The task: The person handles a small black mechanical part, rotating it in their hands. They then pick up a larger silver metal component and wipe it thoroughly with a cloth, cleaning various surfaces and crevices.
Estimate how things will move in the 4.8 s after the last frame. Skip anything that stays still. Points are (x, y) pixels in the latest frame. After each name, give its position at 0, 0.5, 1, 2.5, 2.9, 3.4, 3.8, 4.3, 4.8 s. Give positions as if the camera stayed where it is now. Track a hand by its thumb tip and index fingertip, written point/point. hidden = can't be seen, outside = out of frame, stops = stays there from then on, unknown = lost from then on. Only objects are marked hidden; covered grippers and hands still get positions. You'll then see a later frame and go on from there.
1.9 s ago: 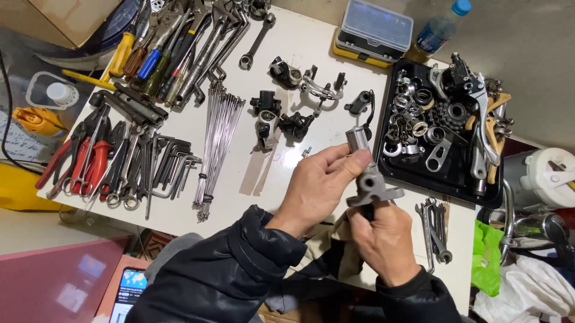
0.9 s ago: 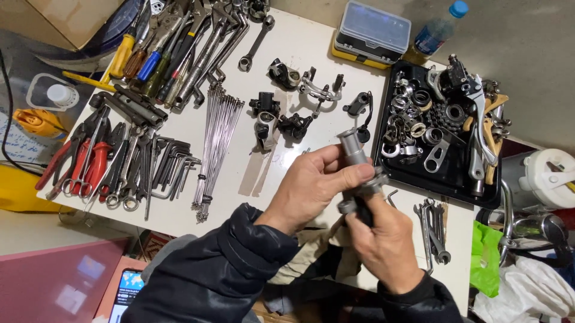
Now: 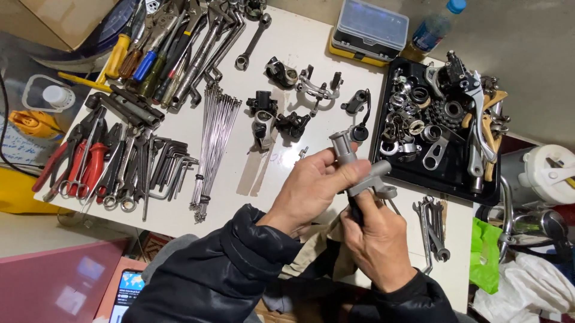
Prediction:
silver metal lock housing: (359, 176) (374, 177) (372, 177) (371, 179) (340, 135) (347, 136) (348, 141) (361, 172) (361, 190)
beige and black cloth: (323, 249) (336, 264) (330, 251) (333, 251) (351, 249) (361, 247) (358, 242) (372, 226) (375, 229)
left hand: (364, 166)/(363, 154) (366, 177)/(386, 153) (368, 173)/(379, 161) (362, 161)/(372, 150) (318, 122)/(331, 119) (323, 124)/(337, 130) (324, 128)/(335, 131) (343, 149)/(357, 165) (348, 166)/(362, 185)
right hand: (352, 214)/(350, 179) (347, 227)/(348, 191) (336, 216)/(337, 186) (342, 218)/(343, 193) (373, 220)/(355, 227) (391, 212)/(374, 227) (377, 214)/(367, 178) (384, 210)/(404, 188) (377, 224)/(401, 198)

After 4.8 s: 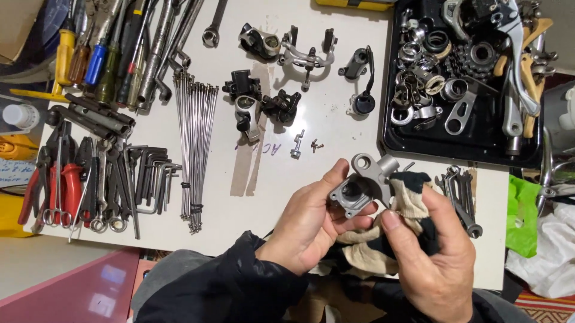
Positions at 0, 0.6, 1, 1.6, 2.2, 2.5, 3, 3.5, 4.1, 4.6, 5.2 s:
silver metal lock housing: (364, 187) (363, 197) (362, 203) (362, 206) (360, 212) stops
beige and black cloth: (386, 231) (390, 235) (392, 235) (392, 241) (391, 243) (391, 245) (389, 243) (389, 242) (389, 239) stops
left hand: (344, 161)/(366, 178) (345, 170)/(366, 192) (350, 177)/(366, 196) (351, 180)/(369, 203) (349, 186)/(366, 208) (345, 192)/(360, 204) (343, 198)/(359, 210) (343, 201)/(362, 206) (341, 194)/(359, 215) stops
right hand: (389, 225)/(417, 190) (389, 230)/(400, 202) (386, 234)/(399, 210) (382, 247)/(402, 226) (381, 248)/(400, 225) (382, 248)/(398, 227) (381, 246)/(392, 225) (384, 243)/(393, 219) (382, 241)/(391, 217) (381, 246)/(392, 219) (379, 242)/(391, 221)

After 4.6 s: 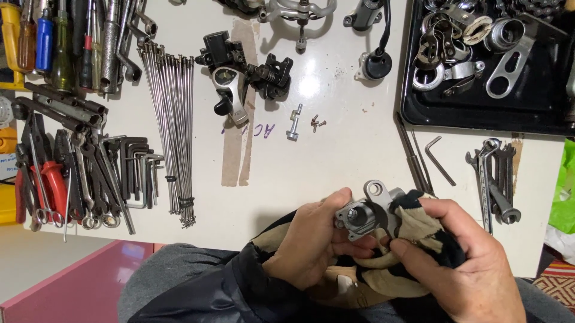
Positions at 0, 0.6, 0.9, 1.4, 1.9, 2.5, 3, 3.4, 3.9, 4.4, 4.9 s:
right hand: (395, 246)/(411, 212) (393, 242)/(408, 216) (389, 249)/(409, 222) (391, 260)/(411, 225) (390, 259)/(410, 225) (391, 261)/(409, 227) (396, 258)/(412, 228) (396, 259)/(412, 225) (393, 252)/(411, 220) stops

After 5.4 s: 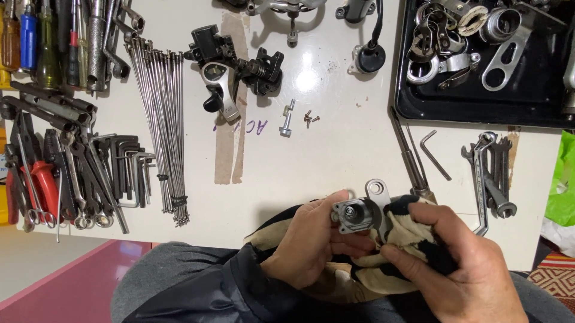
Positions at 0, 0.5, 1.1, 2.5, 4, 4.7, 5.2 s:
silver metal lock housing: (361, 212) (362, 212) (361, 214) (365, 221) (356, 213) (352, 213) (350, 214)
beige and black cloth: (400, 240) (400, 242) (399, 242) (402, 252) (379, 252) (375, 251) (371, 252)
left hand: (352, 194)/(367, 218) (351, 194)/(367, 216) (347, 189)/(364, 214) (346, 190)/(358, 219) (336, 189)/(346, 199) (338, 191)/(347, 205) (339, 198)/(340, 211)
right hand: (389, 255)/(402, 221) (388, 256)/(402, 224) (387, 259)/(399, 224) (394, 266)/(404, 231) (365, 257)/(384, 228) (358, 258)/(386, 233) (351, 261)/(377, 235)

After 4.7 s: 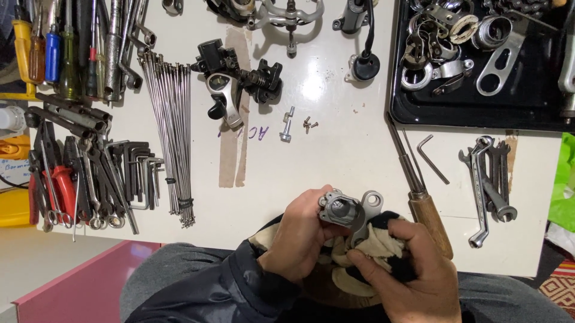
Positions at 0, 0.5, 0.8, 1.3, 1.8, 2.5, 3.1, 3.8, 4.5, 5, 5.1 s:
silver metal lock housing: (349, 212) (346, 213) (348, 210) (353, 209) (350, 211) (354, 210) (358, 212) (360, 213) (364, 211) (361, 214) (360, 214)
beige and black cloth: (370, 249) (367, 251) (369, 248) (371, 247) (371, 248) (373, 248) (379, 247) (384, 247) stops
right hand: (354, 256)/(381, 232) (348, 259)/(373, 234) (353, 252)/(374, 230) (356, 249)/(380, 228) (352, 254)/(378, 232) (360, 251)/(383, 229) (366, 255)/(393, 229) (368, 251)/(393, 228) (373, 248)/(396, 227) (370, 254)/(394, 233) (369, 255)/(393, 235)

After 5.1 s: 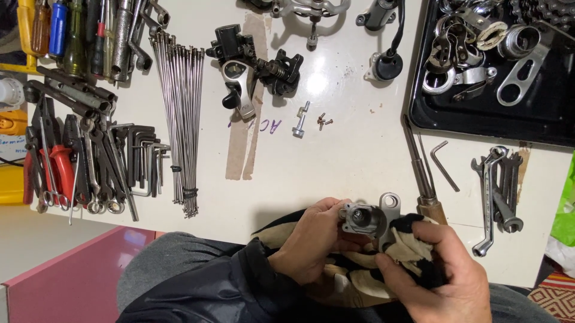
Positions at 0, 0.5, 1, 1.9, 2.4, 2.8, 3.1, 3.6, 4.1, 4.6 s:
left hand: (350, 198)/(358, 213) (350, 202)/(360, 212) (346, 197)/(355, 210) (348, 200)/(358, 213) (352, 205)/(373, 214) (355, 200)/(374, 216) (350, 196)/(361, 209) (350, 196)/(359, 208) (349, 198)/(363, 214) (352, 201)/(362, 216)
right hand: (377, 260)/(403, 242) (375, 266)/(401, 242) (377, 263)/(404, 241) (383, 262)/(407, 236) (387, 260)/(411, 230) (387, 264)/(408, 233) (386, 263)/(405, 236) (385, 264)/(406, 237) (381, 266)/(401, 243) (385, 263)/(406, 234)

